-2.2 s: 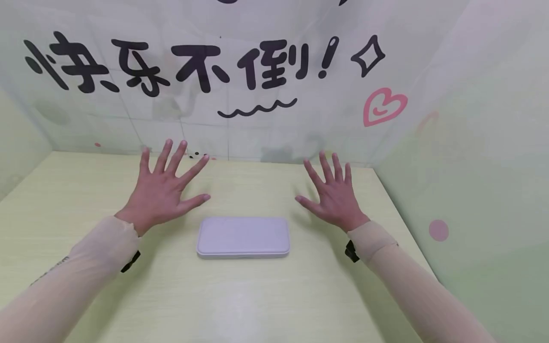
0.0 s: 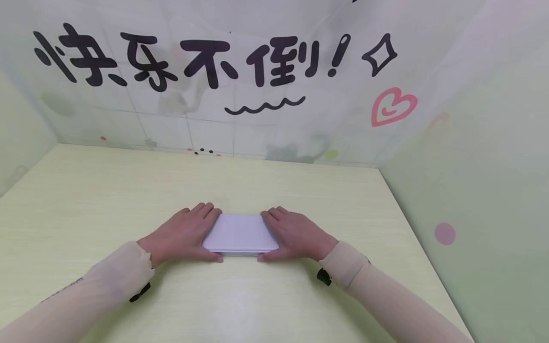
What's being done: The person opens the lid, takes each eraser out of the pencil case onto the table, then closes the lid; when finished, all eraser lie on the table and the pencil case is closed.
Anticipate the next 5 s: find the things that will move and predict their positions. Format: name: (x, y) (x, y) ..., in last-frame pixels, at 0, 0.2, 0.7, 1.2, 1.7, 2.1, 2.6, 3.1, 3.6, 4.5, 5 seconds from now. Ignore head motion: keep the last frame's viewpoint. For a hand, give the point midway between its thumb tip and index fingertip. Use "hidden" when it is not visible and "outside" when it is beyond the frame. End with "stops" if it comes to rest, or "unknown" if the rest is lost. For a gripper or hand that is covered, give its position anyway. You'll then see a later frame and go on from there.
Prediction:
lavender pencil case: (240, 234) (240, 234) (241, 234) (241, 234) (241, 234) (240, 234) (245, 233) (248, 231) (249, 220) stops
left hand: (221, 239) (221, 239) (221, 239) (221, 239) (222, 237) (221, 233) (217, 231) (213, 228) (209, 226) (216, 233) (217, 233)
right hand: (262, 238) (261, 238) (261, 237) (261, 236) (262, 236) (262, 235) (270, 229) (281, 216) (287, 186) (286, 193) (285, 194)

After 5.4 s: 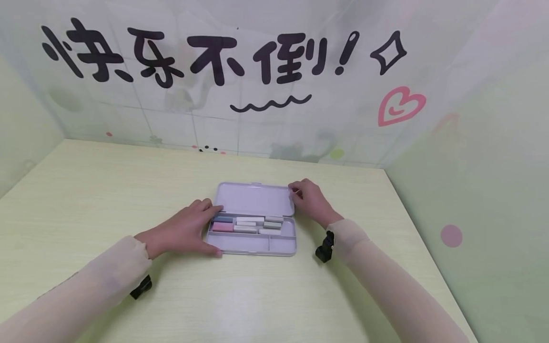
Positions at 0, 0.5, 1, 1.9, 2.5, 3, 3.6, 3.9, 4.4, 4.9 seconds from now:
gray eraser: (273, 225) (273, 225) (273, 225) (273, 226) (275, 223) (283, 211) (306, 183) stops
right hand: (291, 192) (274, 214) (274, 225) (274, 226) (278, 226) (287, 211) (311, 183) stops

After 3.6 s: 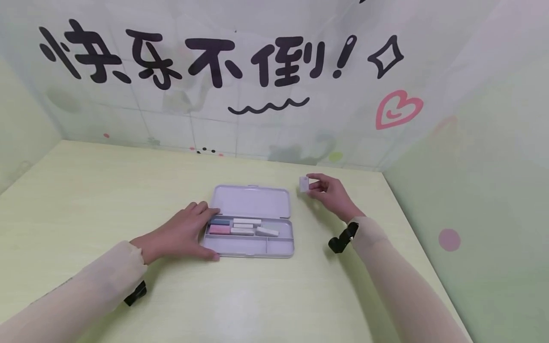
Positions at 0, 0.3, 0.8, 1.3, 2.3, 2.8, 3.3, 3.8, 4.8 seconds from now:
white eraser: (269, 226) (269, 226) (269, 226) (269, 226) (269, 226) (268, 228) (266, 231) (266, 229) (286, 204)
right hand: (309, 185) (308, 187) (309, 189) (309, 190) (279, 211) (268, 236) (268, 235) (269, 235) (290, 205)

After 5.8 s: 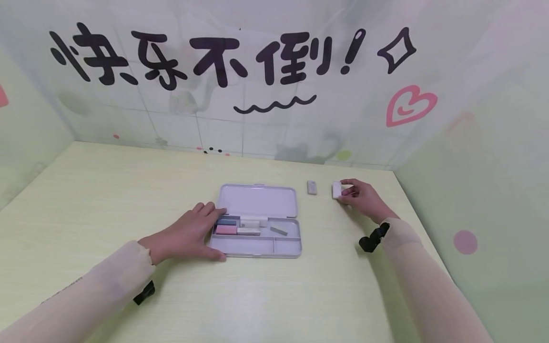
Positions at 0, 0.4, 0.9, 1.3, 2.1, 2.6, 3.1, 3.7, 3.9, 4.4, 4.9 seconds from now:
pale gray-green eraser: (279, 230) (279, 230) (279, 230) (279, 230) (279, 230) (279, 230) (279, 230) (278, 228) (279, 224) (311, 197) (349, 189)
right hand: (341, 191) (340, 191) (340, 192) (340, 193) (340, 187) (288, 215) (279, 232) (279, 231) (281, 225) (314, 198) (352, 190)

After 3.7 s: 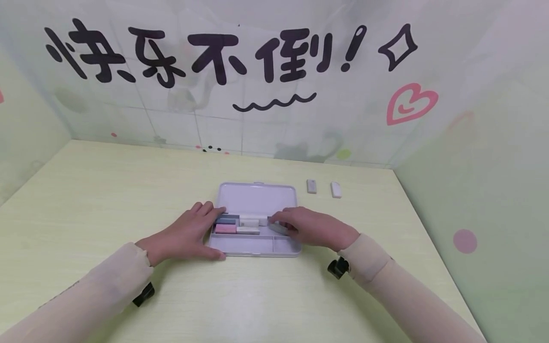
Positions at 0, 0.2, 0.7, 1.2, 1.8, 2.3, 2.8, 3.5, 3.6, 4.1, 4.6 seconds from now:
pale gray-green eraser: (278, 228) (279, 224) (311, 196) (349, 188) (355, 191) stops
right hand: (279, 230) (281, 225) (314, 197) (352, 189) (359, 192) (360, 193) (361, 194) (319, 187) (303, 195) (252, 227) (245, 234)

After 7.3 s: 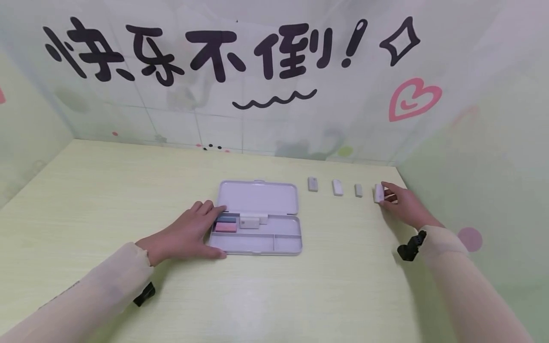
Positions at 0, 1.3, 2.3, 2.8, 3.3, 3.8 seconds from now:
right hand: (384, 193) (370, 186) (251, 227) stops

